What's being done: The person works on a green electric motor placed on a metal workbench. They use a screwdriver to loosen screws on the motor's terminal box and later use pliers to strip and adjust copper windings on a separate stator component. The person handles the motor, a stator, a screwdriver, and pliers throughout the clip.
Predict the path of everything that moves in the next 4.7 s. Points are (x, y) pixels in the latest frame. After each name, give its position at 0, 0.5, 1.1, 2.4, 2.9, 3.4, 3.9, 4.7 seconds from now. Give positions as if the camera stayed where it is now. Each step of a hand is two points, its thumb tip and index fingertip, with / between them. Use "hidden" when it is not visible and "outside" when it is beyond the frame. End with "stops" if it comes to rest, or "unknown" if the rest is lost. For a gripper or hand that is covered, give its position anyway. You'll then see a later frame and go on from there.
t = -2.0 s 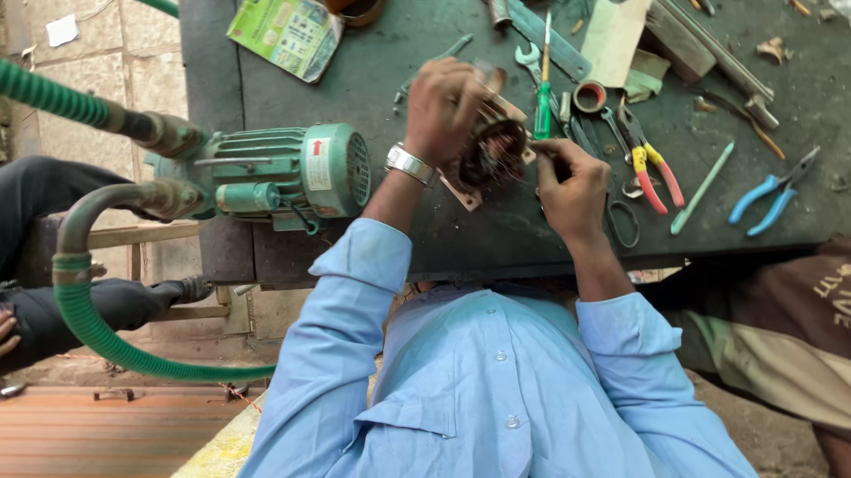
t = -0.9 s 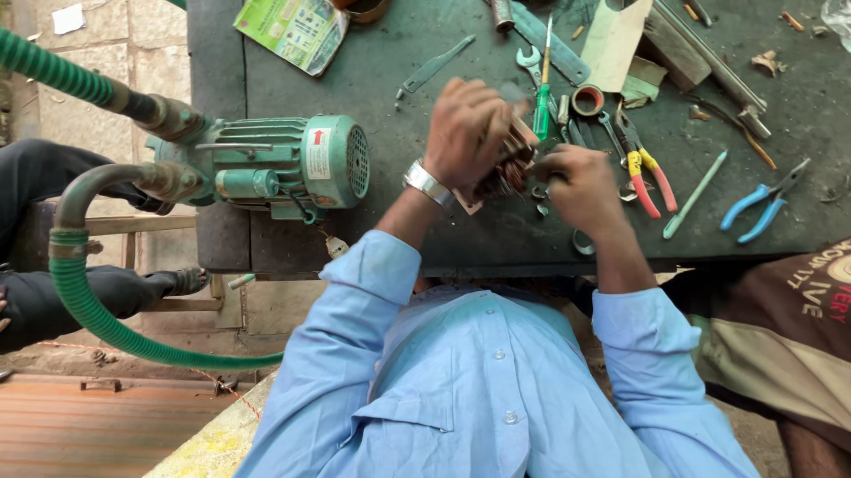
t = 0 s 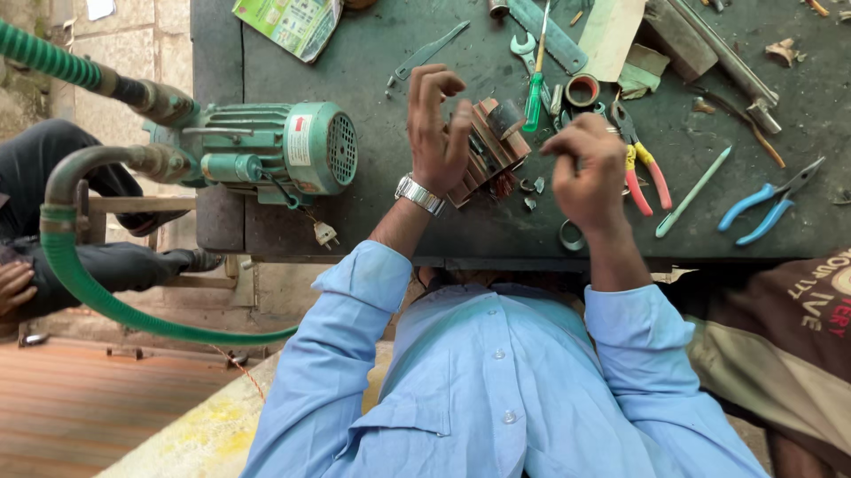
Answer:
red finned stator with copper windings: (487, 150) (472, 141) (460, 177) (444, 134) (439, 131) (435, 172) stops
green-handled screwdriver: (537, 69) (537, 69) (537, 69) (537, 69) (537, 69) (513, 57) (344, 238) (295, 278)
left hand: (464, 104)/(457, 89) (460, 136)/(449, 148) (430, 220)/(423, 220) (449, 145)/(436, 138) (441, 138)/(434, 123) (390, 174)/(388, 177) (249, 214)/(233, 208) (219, 250)/(228, 251)
right hand: (568, 148)/(547, 142) (573, 178)/(560, 172) (577, 189)/(561, 186) (650, 163)/(663, 162) (491, 97)/(495, 66) (550, 85)/(570, 32) (337, 234)/(331, 218) (314, 303)/(328, 269)

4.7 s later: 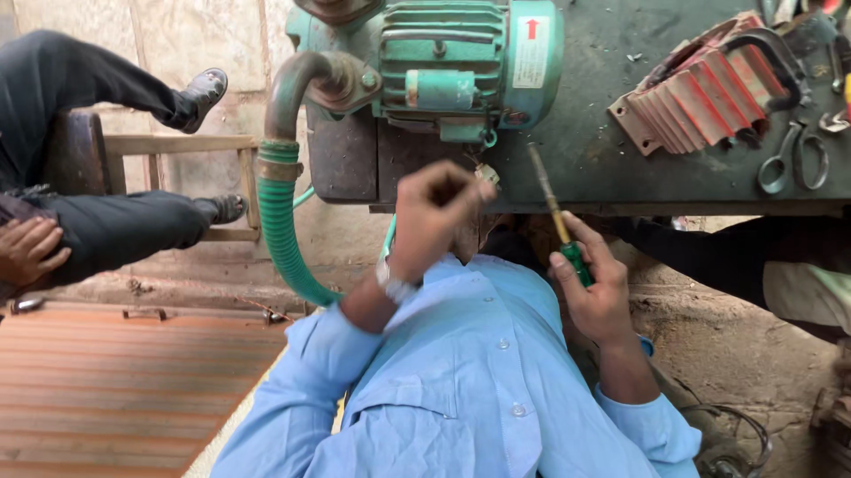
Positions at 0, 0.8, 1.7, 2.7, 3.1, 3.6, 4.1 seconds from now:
green-handled screwdriver: (560, 223) (534, 216) (527, 210) (529, 209) (533, 210) (530, 215) (538, 209)
left hand: (486, 186)/(484, 188) (375, 128)/(399, 69) (358, 128)/(388, 74) (338, 141)/(411, 105) (346, 131)/(410, 80) (343, 139)/(409, 105) (346, 133)/(407, 99)
right hand: (555, 255)/(566, 216) (520, 240)/(531, 205) (505, 238)/(521, 208) (516, 237)/(518, 208) (518, 229)/(530, 205) (523, 230)/(527, 195) (536, 228)/(536, 195)

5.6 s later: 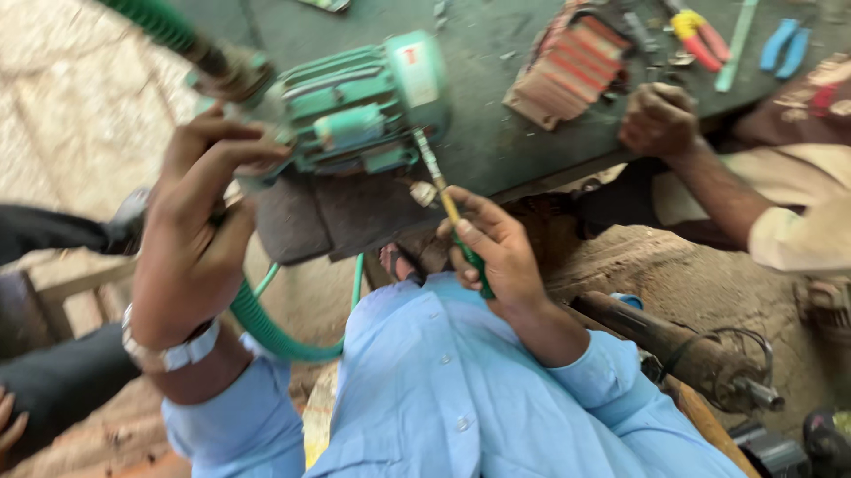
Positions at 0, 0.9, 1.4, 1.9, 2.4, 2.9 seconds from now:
green-handled screwdriver: (452, 212) (525, 153) (506, 106) (492, 149) (477, 164) (384, 181)
left hand: (231, 212)/(275, 159) (242, 212)/(278, 166) (242, 190)/(235, 116) (212, 174)/(209, 104) (219, 169)/(216, 118) (252, 159)/(247, 144)
right hand: (463, 223)/(450, 193) (547, 180)/(577, 153) (530, 103)/(596, 43) (491, 202)/(499, 203) (484, 221)/(482, 225) (395, 279)/(428, 240)

